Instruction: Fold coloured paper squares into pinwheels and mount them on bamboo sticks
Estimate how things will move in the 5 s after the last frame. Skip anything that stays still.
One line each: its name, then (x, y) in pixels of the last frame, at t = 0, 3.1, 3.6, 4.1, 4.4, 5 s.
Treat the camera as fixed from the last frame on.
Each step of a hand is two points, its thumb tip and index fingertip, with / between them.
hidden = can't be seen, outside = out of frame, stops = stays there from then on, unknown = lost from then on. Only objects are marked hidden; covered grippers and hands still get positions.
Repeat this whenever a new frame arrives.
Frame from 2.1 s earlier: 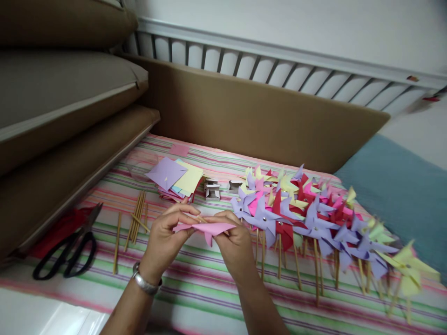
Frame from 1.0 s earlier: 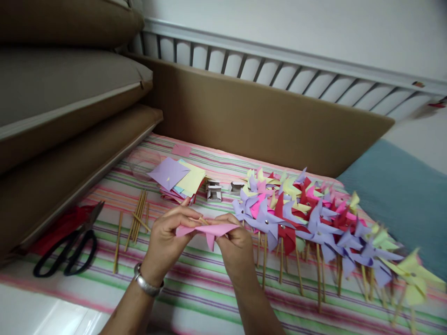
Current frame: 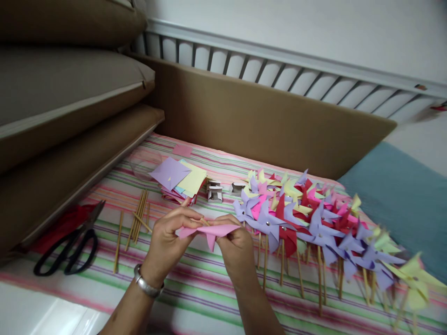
pink paper pinwheel on bamboo stick: (210, 232) (386, 267) (372, 270) stops
right hand: (214, 228)/(206, 225) (379, 297)/(373, 289) (388, 319)/(377, 310) (282, 316)/(267, 303) (202, 206)/(191, 199) (179, 186)/(171, 173)

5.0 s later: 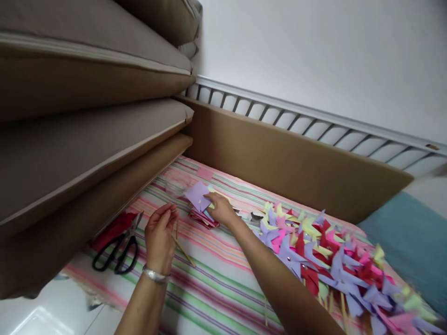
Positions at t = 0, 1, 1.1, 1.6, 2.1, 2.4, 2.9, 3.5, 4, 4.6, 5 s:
purple paper square: (199, 195) (203, 223) (211, 225) (228, 229) (222, 230) (225, 231) (235, 237) (231, 237) (240, 251) (240, 247) (219, 233)
left hand: (172, 209)/(169, 206) (197, 218)/(200, 210) (204, 223)/(206, 214) (218, 225)/(219, 220) (215, 225)/(216, 220) (224, 230)/(222, 226) (234, 235)/(231, 233) (235, 241)/(228, 232) (241, 251)/(234, 239) (238, 246)/(235, 243) (218, 230)/(214, 229)
right hand: (209, 208)/(203, 195) (221, 236)/(211, 229) (230, 244)/(221, 234) (243, 250)/(238, 242) (231, 253)/(223, 248) (230, 252)/(225, 250) (236, 246)/(235, 247) (239, 244)/(240, 239) (239, 250)/(243, 229) (242, 244)/(245, 227) (236, 252)/(229, 243)

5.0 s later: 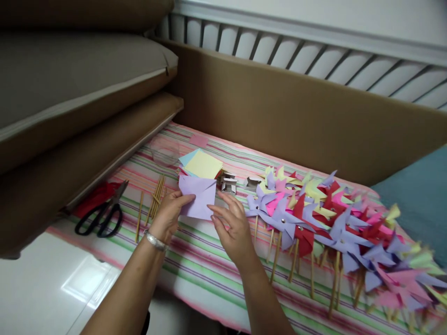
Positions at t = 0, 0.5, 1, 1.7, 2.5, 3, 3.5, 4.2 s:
purple paper square: (198, 197) (201, 199) (211, 201) (215, 204) (225, 226) (231, 227) (230, 214) (227, 214)
left hand: (198, 195)/(196, 194) (203, 197)/(200, 196) (214, 204)/(211, 205) (219, 208)/(217, 207) (223, 230)/(220, 232) (227, 226)/(225, 221) (229, 213)/(231, 212) (227, 213)/(225, 210)
right hand: (217, 216)/(209, 207) (215, 217)/(205, 215) (215, 212)/(213, 213) (219, 210)/(218, 212) (228, 222)/(229, 197) (230, 224)/(228, 199) (232, 210)/(238, 191) (235, 204)/(246, 189)

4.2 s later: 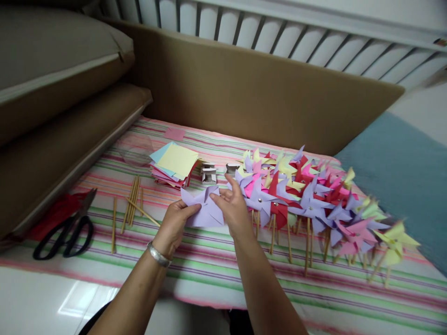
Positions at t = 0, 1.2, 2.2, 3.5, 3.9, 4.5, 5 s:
purple paper square: (205, 206) (201, 202) (206, 202) (203, 203) (202, 200) (187, 198) (176, 196)
left hand: (204, 204)/(203, 202) (201, 202)/(200, 198) (200, 202)/(195, 194) (197, 202)/(195, 203) (198, 199)/(182, 181) (187, 197)/(186, 195) (178, 193)/(177, 193)
right hand: (211, 194)/(222, 177) (206, 195)/(213, 182) (208, 198)/(214, 182) (200, 202)/(207, 180) (202, 200)/(210, 178) (202, 198)/(209, 179) (193, 210)/(185, 210)

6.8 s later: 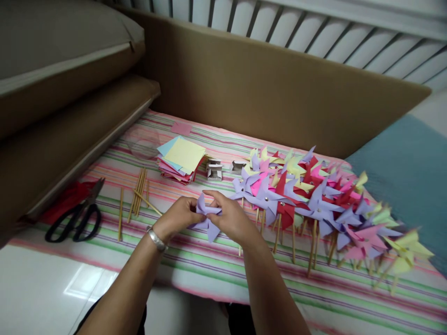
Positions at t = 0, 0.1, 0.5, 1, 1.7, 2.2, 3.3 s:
purple paper square: (207, 217) (207, 217) (212, 202) (203, 198) (181, 189) (192, 194) (197, 196)
left hand: (205, 219)/(210, 217) (206, 219)/(210, 214) (212, 202)/(210, 193) (204, 195)/(203, 192) (184, 188)/(183, 189) (197, 195)/(196, 194) (202, 198)/(201, 195)
right hand: (212, 215)/(201, 193) (212, 215)/(201, 193) (214, 196)/(220, 179) (206, 194)/(212, 180) (199, 202)/(191, 203) (199, 199)/(198, 201) (203, 199)/(201, 200)

